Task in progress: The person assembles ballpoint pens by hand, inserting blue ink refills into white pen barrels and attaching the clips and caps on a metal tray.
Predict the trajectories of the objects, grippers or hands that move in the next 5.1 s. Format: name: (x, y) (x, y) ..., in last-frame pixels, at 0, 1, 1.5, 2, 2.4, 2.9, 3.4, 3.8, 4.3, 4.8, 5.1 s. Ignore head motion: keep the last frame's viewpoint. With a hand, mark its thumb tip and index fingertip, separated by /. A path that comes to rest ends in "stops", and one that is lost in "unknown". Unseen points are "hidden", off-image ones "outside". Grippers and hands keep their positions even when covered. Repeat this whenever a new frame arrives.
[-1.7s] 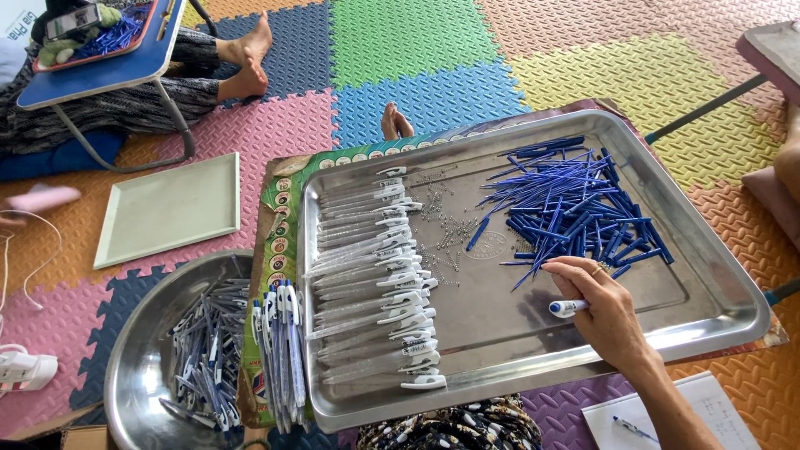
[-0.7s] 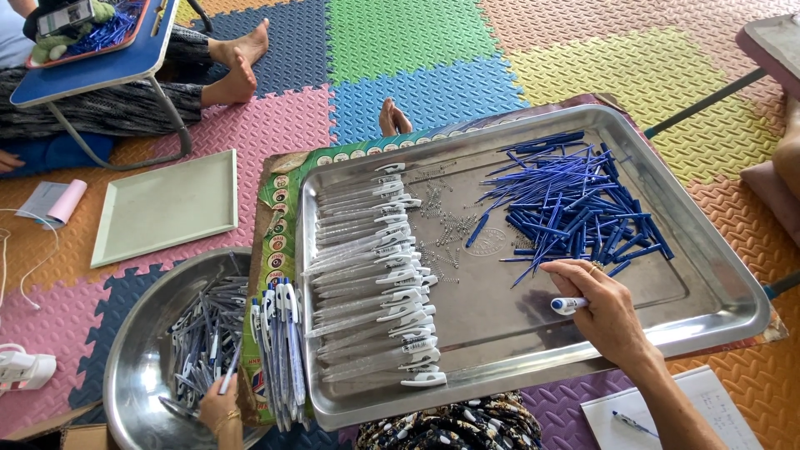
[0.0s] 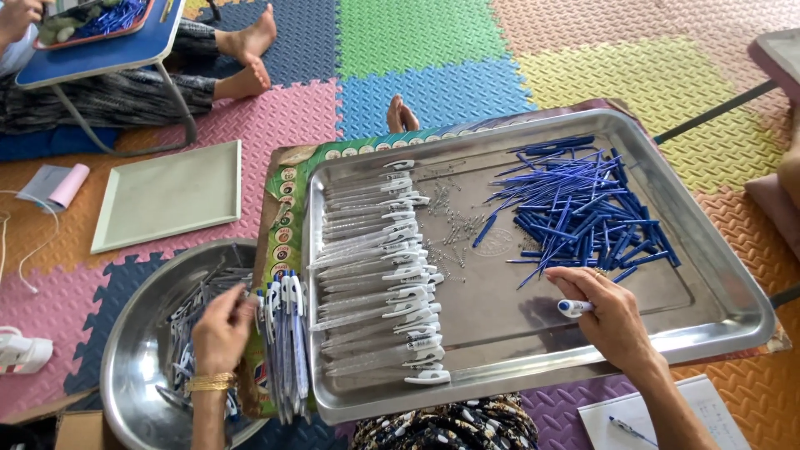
white and blue ballpoint pen with barcode: (576, 307) (568, 315) (658, 320) (562, 285) (532, 291) (526, 290) (526, 293) (523, 284) (518, 285) (516, 280) (494, 375)
clear pen barrel with white clip: hidden (245, 320) (221, 343) (406, 311) (422, 311) (427, 316) (425, 322) (424, 316) (425, 315) stops
left hand: (256, 303)/(243, 285) (247, 342)/(241, 325) (217, 343)/(216, 308) (404, 308)/(416, 264) (426, 310)/(442, 279) (431, 318)/(442, 282) (429, 325)/(441, 285) (428, 316)/(444, 282) (431, 318)/(442, 280) (438, 324)/(446, 283) (440, 315)/(443, 276)
right hand: (593, 312)/(550, 273) (587, 318)/(546, 274) (596, 291)/(563, 290) (471, 298)/(473, 282) (448, 294)/(452, 288) (443, 297)/(449, 293) (444, 302)/(448, 296) (448, 291)/(454, 290) (441, 294)/(449, 293) (444, 299)/(456, 292) (433, 337)/(441, 315)

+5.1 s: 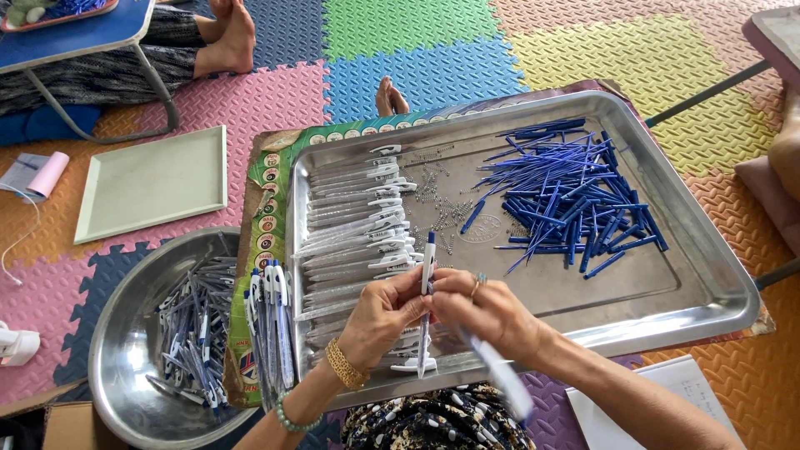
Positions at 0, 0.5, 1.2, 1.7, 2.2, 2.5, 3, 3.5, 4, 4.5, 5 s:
white and blue ballpoint pen with barcode: (490, 363) (513, 199) (614, 173) (514, 193) (579, 177) (597, 181) (567, 198) (612, 152) (594, 262) (587, 307) (580, 326)
clear pen barrel with white clip: (425, 304) (419, 298) (418, 288) (418, 224) (362, 210) (354, 203) (350, 205) hidden hidden hidden hidden
left hand: (435, 302)/(438, 263) (431, 291)/(445, 257) (422, 295)/(439, 260) (429, 230)/(439, 233) (373, 218)/(393, 216) (357, 206)/(374, 202) (436, 243)/(440, 229) (444, 240)/(443, 232) (260, 276)/(248, 248) (254, 319)/(234, 291) (254, 336)/(235, 310)
right hand: (427, 325)/(436, 303) (469, 230)/(447, 222) (603, 184)/(604, 175) (477, 211)/(458, 230) (523, 210)/(513, 209) (542, 200)/(533, 194) (518, 210)/(510, 205) (583, 159)/(579, 151) (597, 236)/(591, 212) (589, 272)/(581, 249) (578, 284)/(570, 258)

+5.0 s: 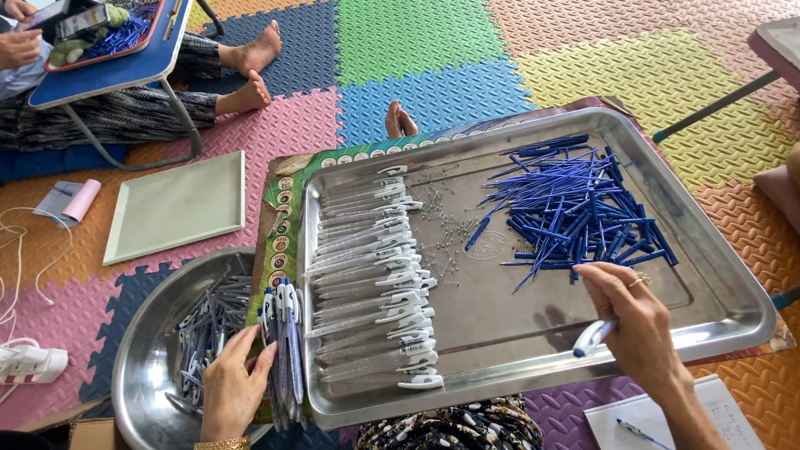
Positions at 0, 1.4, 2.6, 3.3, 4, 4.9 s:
white and blue ballpoint pen with barcode: (596, 335) (576, 343) (640, 292) (502, 296) (498, 281) (547, 260)
clear pen barrel with white clip: (266, 344) (266, 344) (235, 349) (403, 324) (405, 324) (416, 322)
left hand: (274, 348)/(256, 322) (264, 330)/(252, 312) (223, 336)/(220, 299) (396, 305)/(406, 264) (410, 317)/(418, 282) (433, 320)/(439, 285)
right hand: (592, 293)/(582, 267) (566, 303)/(553, 278) (593, 293)/(560, 295) (420, 317)/(421, 303) (419, 299)/(420, 288) (462, 271)/(455, 271)

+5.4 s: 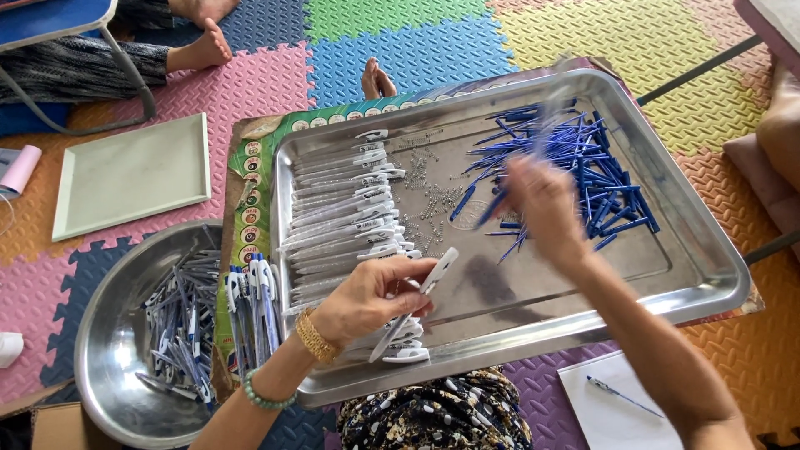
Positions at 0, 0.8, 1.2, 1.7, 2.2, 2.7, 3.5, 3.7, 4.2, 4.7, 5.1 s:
white and blue ballpoint pen with barcode: (544, 131) (568, 151) (503, 168) (501, 201) (498, 187) (558, 121) (590, 154) (628, 149) (607, 188) (517, 235) (486, 261)
clear pen barrel with white clip: (414, 305) (413, 228) (420, 196) (369, 198) (343, 217) hidden hidden hidden hidden hidden hidden
clear pen barrel with white clip: hidden hidden hidden hidden hidden hidden (242, 325) (236, 334) (221, 337) (308, 311) (388, 308)
left hand: (428, 299)/(445, 260) (429, 233)/(447, 230) (445, 217)/(456, 211) (364, 209)/(386, 203) (431, 234)/(432, 215) (408, 211)/(414, 204) (245, 317)/(226, 288) (241, 318)/(223, 289) (230, 318)/(220, 306) (305, 305)/(306, 264) (398, 309)/(402, 271)
right hand: (516, 161)/(508, 193) (533, 186)/(513, 187) (493, 204)/(486, 213) (525, 201)/(519, 191) (504, 201)/(502, 200) (572, 141)/(575, 137) (570, 175)/(560, 179) (590, 178)/(562, 205) (554, 211)/(537, 228) (446, 272)/(444, 261) (411, 286)/(417, 272)

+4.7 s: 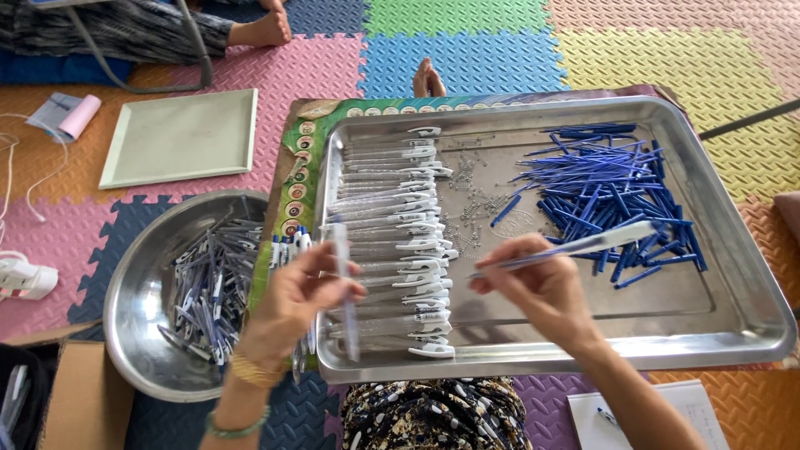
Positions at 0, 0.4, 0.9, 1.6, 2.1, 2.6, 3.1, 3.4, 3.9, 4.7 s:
white and blue ballpoint pen with barcode: (569, 249) (534, 269) (529, 278) (523, 239) (675, 179) (551, 217) (624, 186) (551, 205) (589, 181) (717, 213)
clear pen barrel with white clip: (346, 290) (425, 300) (433, 299) (450, 333) (448, 331) (482, 244) (398, 192) (382, 191) hidden hidden
thin blue ink refill: hidden hidden hidden hidden hidden hidden (546, 217) (526, 212) (528, 211) hidden
left hand: (346, 283)/(350, 244) (436, 302)/(443, 266) (443, 304)/(443, 263) (467, 333)/(484, 301) (465, 334)/(485, 302) (517, 243)/(511, 246) (408, 205)/(432, 203) (384, 194)/(398, 185) (488, 226)/(488, 227) (280, 292)/(261, 260)
right hand: (489, 274)/(488, 263) (453, 281)/(460, 269) (444, 281)/(454, 275) (488, 270)/(470, 270) (646, 199)/(632, 221) (523, 233)/(502, 253) (579, 213)/(569, 228) (562, 215)/(551, 203) (573, 193)/(581, 216) (673, 195)/(628, 216)

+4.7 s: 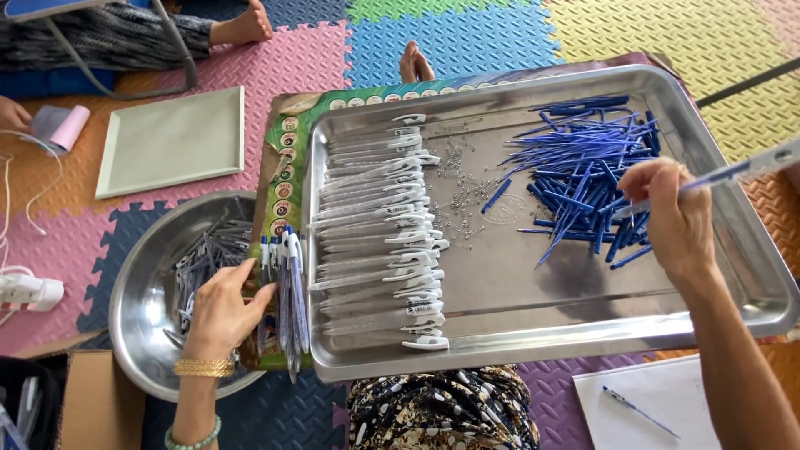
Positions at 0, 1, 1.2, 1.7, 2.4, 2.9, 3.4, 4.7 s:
white and blue ballpoint pen with barcode: (712, 179) (535, 268) (520, 277) (522, 285) (506, 201) (627, 136) (641, 161) (667, 159)
clear pen barrel with white clip: (264, 290) (401, 306) (410, 307) (420, 306) (426, 318) (430, 355) (404, 294) hidden
thin blue ink refill: hidden hidden hidden hidden hidden (497, 257) (535, 261) (530, 240)
left hand: (273, 288)/(252, 257) (401, 307)/(414, 277) (412, 311)/(425, 277) (425, 318)/(431, 276) (429, 320)/(452, 285) (443, 350)/(464, 282) (417, 291)/(438, 261) (500, 268)/(506, 245)
right hand: (666, 163)/(621, 188) (451, 289)/(456, 278) (437, 296)/(443, 284) (434, 297)/(443, 291) (473, 246)/(449, 234) (585, 165)/(575, 189) (622, 193)/(616, 212) (628, 187)/(603, 202)

